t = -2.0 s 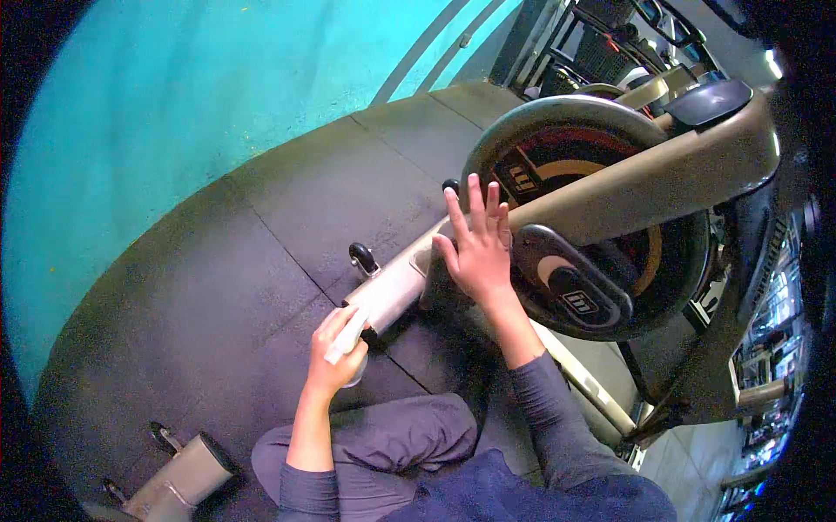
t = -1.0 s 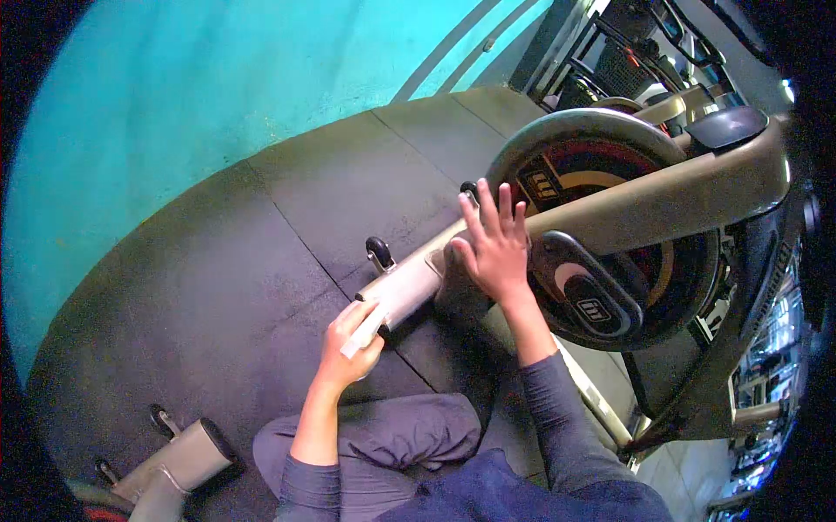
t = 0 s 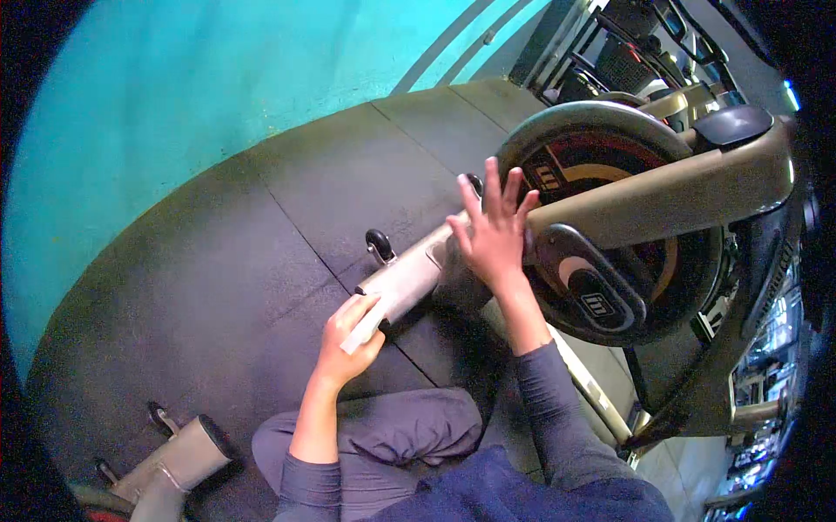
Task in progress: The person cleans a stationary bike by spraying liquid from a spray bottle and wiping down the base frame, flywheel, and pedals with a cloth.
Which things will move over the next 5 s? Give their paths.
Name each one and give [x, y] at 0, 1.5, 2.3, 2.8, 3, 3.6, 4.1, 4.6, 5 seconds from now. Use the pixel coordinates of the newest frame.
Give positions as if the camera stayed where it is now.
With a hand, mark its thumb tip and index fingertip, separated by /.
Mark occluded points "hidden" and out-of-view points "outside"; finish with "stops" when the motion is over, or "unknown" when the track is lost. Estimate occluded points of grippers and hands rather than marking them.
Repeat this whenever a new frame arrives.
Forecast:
dark grey cleaning cloth: [473, 265] [462, 264] [468, 263] [456, 258] [458, 256] [425, 286] [428, 273] [418, 287] [423, 281]
right hand: [450, 218]/[463, 179] [426, 237]/[436, 202] [471, 216]/[477, 193] [433, 247]/[441, 239] [433, 249]/[440, 240] [401, 298]/[418, 267] [381, 260]/[422, 234] [381, 295]/[415, 268] [384, 257]/[413, 235]

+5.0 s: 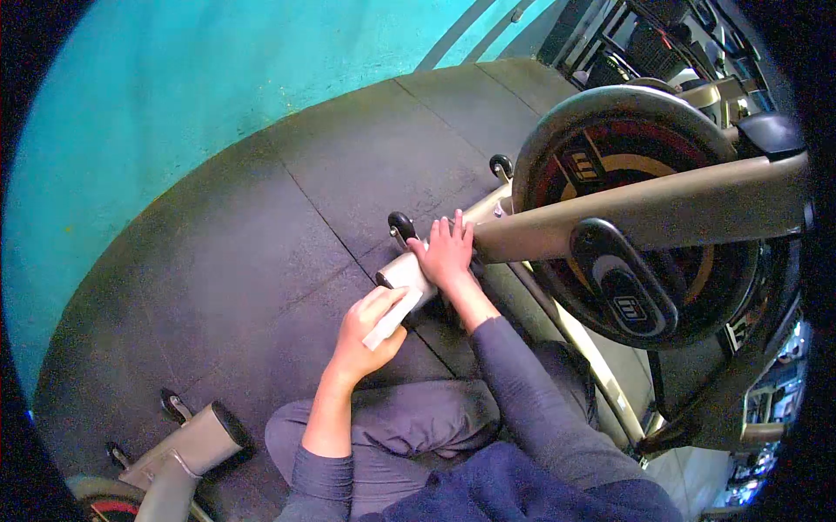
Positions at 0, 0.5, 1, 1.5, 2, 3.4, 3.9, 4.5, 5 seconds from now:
clear spray bottle with white nozzle: [389, 322] [394, 322] [396, 321] [393, 321] [376, 313] [366, 306] [363, 305] [361, 307] [349, 304]
dark grey cleaning cloth: [448, 268] [442, 292] [442, 269] [439, 282] [434, 273] [421, 282] stops
left hand: [396, 328]/[405, 295] [399, 326]/[410, 295] [402, 327]/[412, 296] [401, 326]/[406, 294] [386, 316]/[389, 284] [377, 309]/[379, 275] [370, 308]/[374, 276] [369, 310]/[372, 278] [360, 306]/[360, 272]
right hand: [408, 241]/[439, 219] [406, 307]/[439, 268] [398, 272]/[431, 231] [401, 301]/[433, 258] [393, 290]/[428, 242] [370, 300]/[390, 252] unknown

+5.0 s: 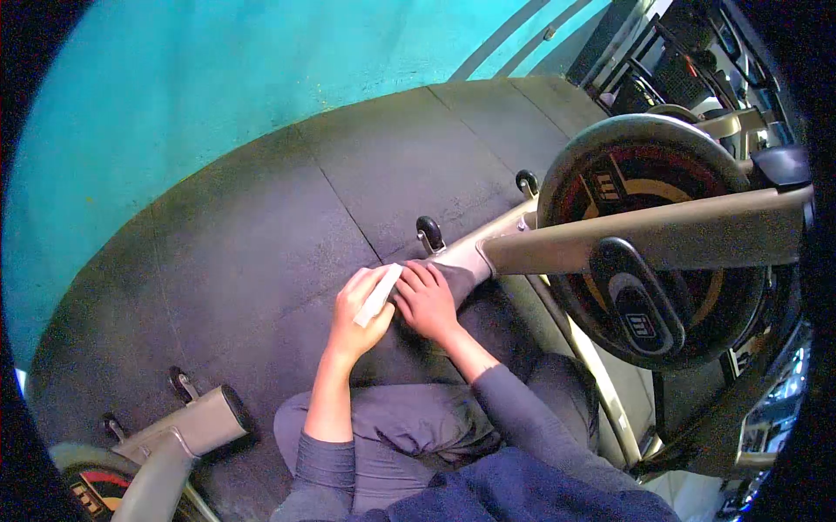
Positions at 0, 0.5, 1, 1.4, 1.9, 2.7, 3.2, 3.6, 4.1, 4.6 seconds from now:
clear spray bottle with white nozzle: [378, 299] [379, 299] [392, 294] [395, 301] [394, 306] [534, 511] outside outside stops
dark grey cleaning cloth: [440, 286] [439, 290] [428, 293] [435, 299] [439, 287] [498, 350] [578, 363] [582, 402] [563, 440] [546, 461]
left hand: [387, 302]/[391, 270] [391, 305]/[394, 272] [393, 303]/[397, 273] [392, 308]/[399, 276] [396, 306]/[402, 274] [396, 356]/[352, 315] [422, 365]/[394, 332] [401, 397]/[372, 356] [501, 458]/[489, 427] [467, 494]/[451, 478]
right hand: [396, 297]/[399, 282] [403, 302]/[397, 288] [395, 268]/[397, 255] [429, 311]/[443, 278] [421, 262]/[453, 234] [534, 328]/[514, 318] [630, 325]/[605, 305] [629, 362]/[603, 336] [637, 412]/[623, 397] [602, 420]/[616, 412]

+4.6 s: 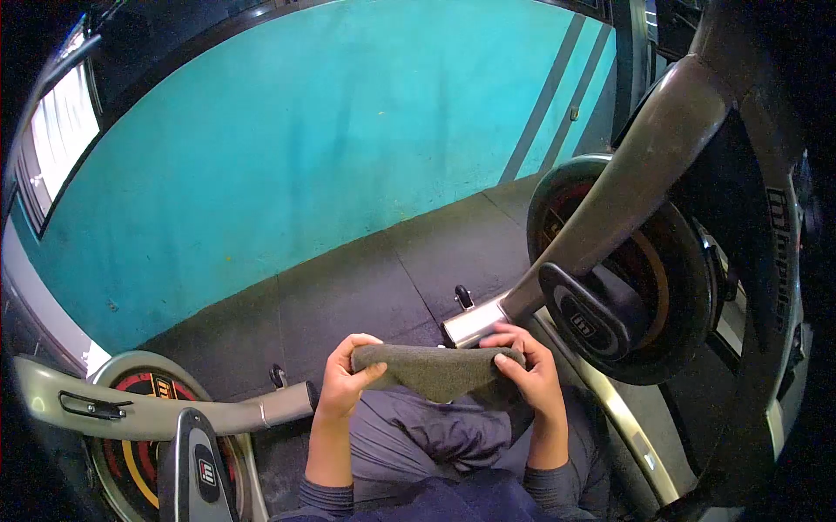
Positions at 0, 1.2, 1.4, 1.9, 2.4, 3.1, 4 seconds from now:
clear spray bottle with white nozzle: [467, 390] [467, 390] [467, 390] [467, 390] [467, 390] [448, 380] [493, 383]
dark grey cleaning cloth: [439, 369] [456, 362] [456, 379] [424, 341] [512, 351] [531, 346] [767, 272]
left hand: [386, 367]/[376, 345] [433, 362]/[433, 338] [457, 376]/[451, 339] [410, 340]/[420, 301] [447, 378]/[453, 355] [452, 378]/[437, 348] [496, 377]/[496, 361]
right hand: [494, 362]/[516, 365] [467, 369]/[474, 362] [474, 362]/[464, 354] [454, 354]/[432, 351] [512, 331]/[498, 313] [560, 336]/[545, 313] [724, 298]/[779, 270]

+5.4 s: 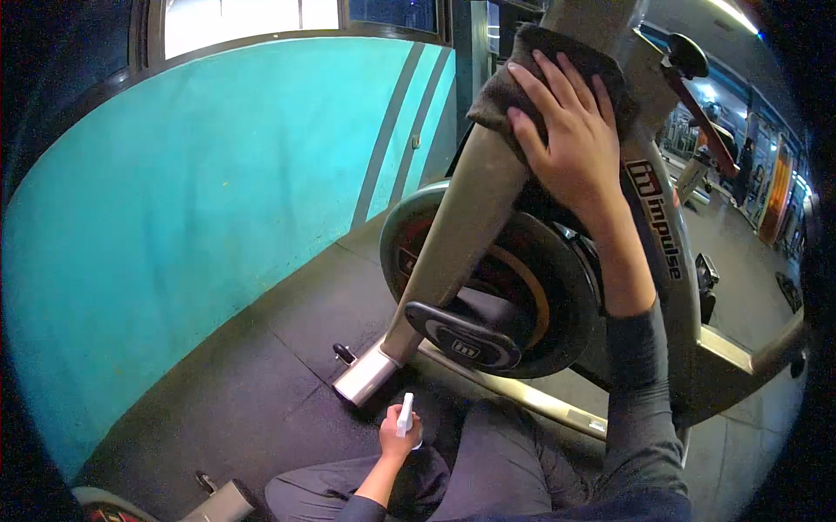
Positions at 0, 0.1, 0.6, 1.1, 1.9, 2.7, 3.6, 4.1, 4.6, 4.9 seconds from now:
dark grey cleaning cloth: [549, 94] [539, 106] [437, 263] [491, 324] [491, 319] [494, 323] [502, 318] [475, 327] stops
right hand: [518, 112]/[518, 66] [504, 139]/[502, 86] [437, 310]/[416, 291] [482, 346]/[488, 309] [475, 338]/[490, 299] [478, 347]/[484, 315] [479, 345]/[479, 315] [442, 351]/[437, 336] [459, 356]/[449, 339] [448, 349]/[440, 335]

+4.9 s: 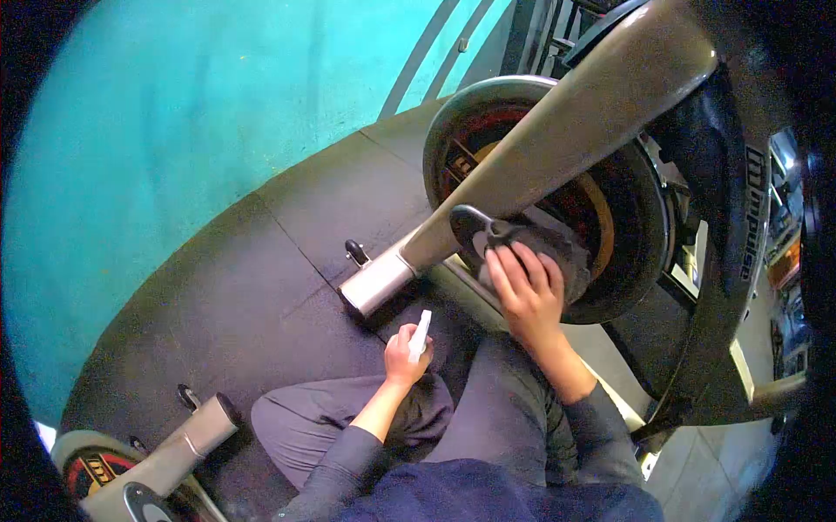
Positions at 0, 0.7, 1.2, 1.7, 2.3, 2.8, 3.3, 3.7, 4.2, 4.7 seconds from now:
dark grey cleaning cloth: [536, 261] [518, 253] [510, 260] [543, 296] [514, 279] [503, 270] [566, 323] [590, 314] [550, 314] [530, 365]
right hand: [500, 274]/[495, 255] [478, 273]/[473, 259] [477, 279]/[472, 264] [525, 324]/[512, 305] [488, 296]/[480, 274] [477, 284]/[469, 253] [551, 341]/[543, 310] [586, 325]/[609, 298] [536, 339]/[555, 305] [564, 349]/[562, 337]

